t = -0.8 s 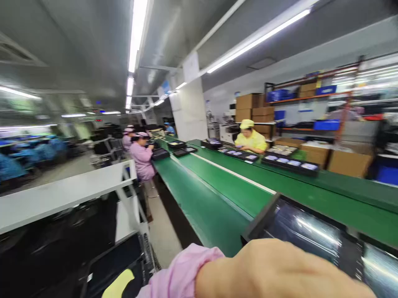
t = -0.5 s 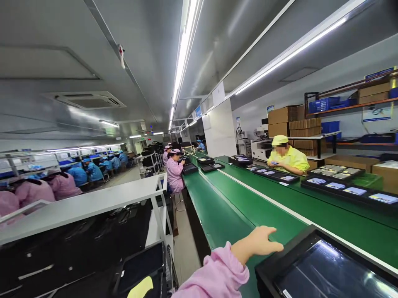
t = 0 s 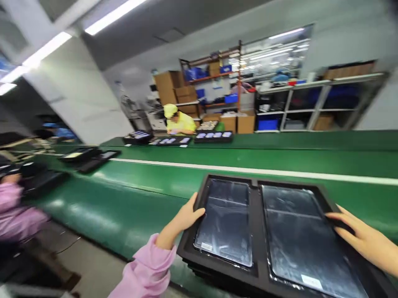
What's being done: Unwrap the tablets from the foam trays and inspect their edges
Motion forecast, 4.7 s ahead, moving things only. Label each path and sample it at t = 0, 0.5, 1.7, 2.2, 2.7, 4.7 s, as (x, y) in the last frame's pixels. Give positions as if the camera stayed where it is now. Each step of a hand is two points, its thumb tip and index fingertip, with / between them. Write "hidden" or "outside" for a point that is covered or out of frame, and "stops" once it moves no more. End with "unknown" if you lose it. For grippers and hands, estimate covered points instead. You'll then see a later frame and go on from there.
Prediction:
clear protective film: (225, 219) (232, 221) hidden (224, 218) (224, 215) (258, 173)
left hand: (204, 212)/(200, 195) (196, 262)/(219, 233) unknown

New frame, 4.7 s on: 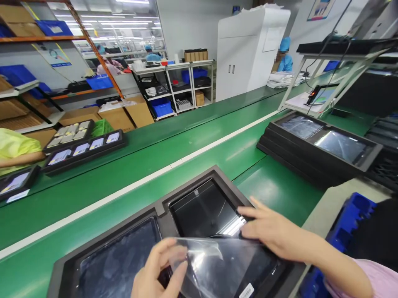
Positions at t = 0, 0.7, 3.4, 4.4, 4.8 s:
grey tablet in clear film: (118, 265) (118, 265) outside hidden hidden
grey tablet in clear film: (221, 232) (221, 232) outside hidden hidden
clear protective film: (118, 265) (118, 265) outside hidden hidden
right hand: (259, 230)/(242, 234) (232, 215)/(237, 218) outside unknown

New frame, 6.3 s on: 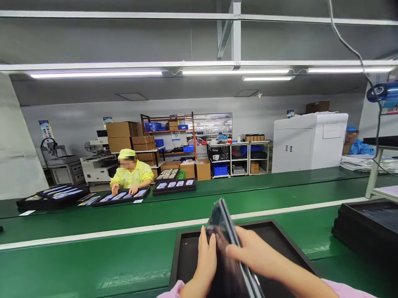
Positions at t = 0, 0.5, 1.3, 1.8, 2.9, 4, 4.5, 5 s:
grey tablet in clear film: (229, 252) (218, 244) (211, 245) (212, 245) (214, 247) (232, 280) (230, 269) (231, 240)
grey tablet in clear film: (238, 248) (223, 242) (218, 245) (220, 245) (220, 246) (240, 275) (238, 268) (237, 239)
left hand: (212, 231)/(207, 226) (210, 214)/(209, 210) (211, 217)/(209, 212) (212, 215)/(211, 211) (214, 221)/(212, 212) (221, 270)/(220, 238) (214, 236)/(217, 214) (217, 204)/(221, 197)
right hand: (231, 245)/(224, 242) (210, 211)/(210, 211) (212, 214)/(212, 216) (213, 214)/(213, 216) (214, 222)/(212, 217) (240, 259)/(229, 236) (233, 228)/(223, 212) (226, 202)/(221, 191)

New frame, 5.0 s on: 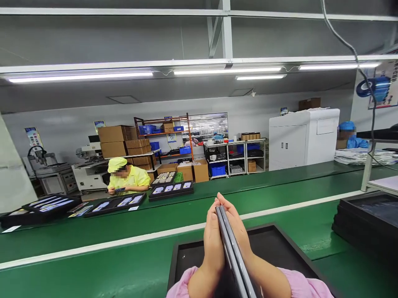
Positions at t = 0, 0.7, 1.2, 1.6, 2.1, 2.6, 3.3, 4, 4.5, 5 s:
grey tablet in clear film: (231, 252) (227, 260) (237, 273) (230, 260) (226, 262) (233, 271) (236, 275) (237, 275) (236, 273) (234, 272)
grey tablet in clear film: (238, 251) (234, 258) (245, 271) (240, 259) (234, 261) (240, 269) (243, 273) (243, 273) (242, 271) (241, 269)
left hand: (215, 214)/(219, 204) (208, 234)/(217, 216) (214, 218)/(219, 207) unknown
right hand: (224, 210)/(219, 197) (228, 225)/(217, 209) (225, 213)/(219, 202) (223, 204)/(219, 197) (237, 270)/(231, 241) (228, 217)/(220, 206) (226, 215)/(219, 209) (226, 215)/(219, 209) (227, 215)/(219, 208) (226, 218)/(215, 208)

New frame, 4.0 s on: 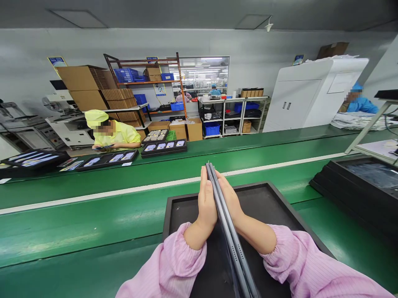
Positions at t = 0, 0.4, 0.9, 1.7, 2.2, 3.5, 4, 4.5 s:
grey tablet in clear film: (226, 232) (225, 231) (222, 228) (233, 224) (240, 245) hidden hidden (234, 219)
grey tablet in clear film: (233, 230) (232, 230) (230, 225) (250, 211) (242, 231) hidden hidden hidden
right hand: (219, 179)/(211, 171) (221, 179)/(211, 171) (218, 181)/(207, 170) (247, 191)/(230, 195) (256, 201)/(250, 195) (216, 240)/(224, 246) unknown

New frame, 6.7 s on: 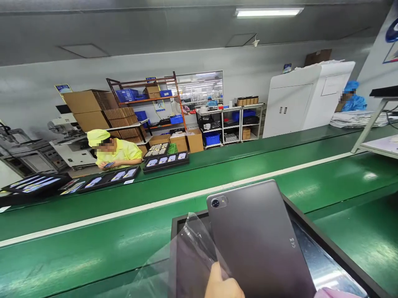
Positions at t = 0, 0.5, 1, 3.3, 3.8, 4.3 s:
black foam tray: (261, 261) (261, 261) (261, 261) (368, 218) (336, 236) (388, 275)
grey tablet in clear film: (317, 261) (317, 261) (317, 261) outside (375, 271) outside
grey tablet in clear film: hidden hidden (238, 236) (358, 190) (320, 210) (332, 223)
clear protective film: (317, 261) (317, 261) (317, 261) outside (375, 271) outside
clear protective film: hidden hidden (239, 237) (358, 190) (320, 210) (332, 223)

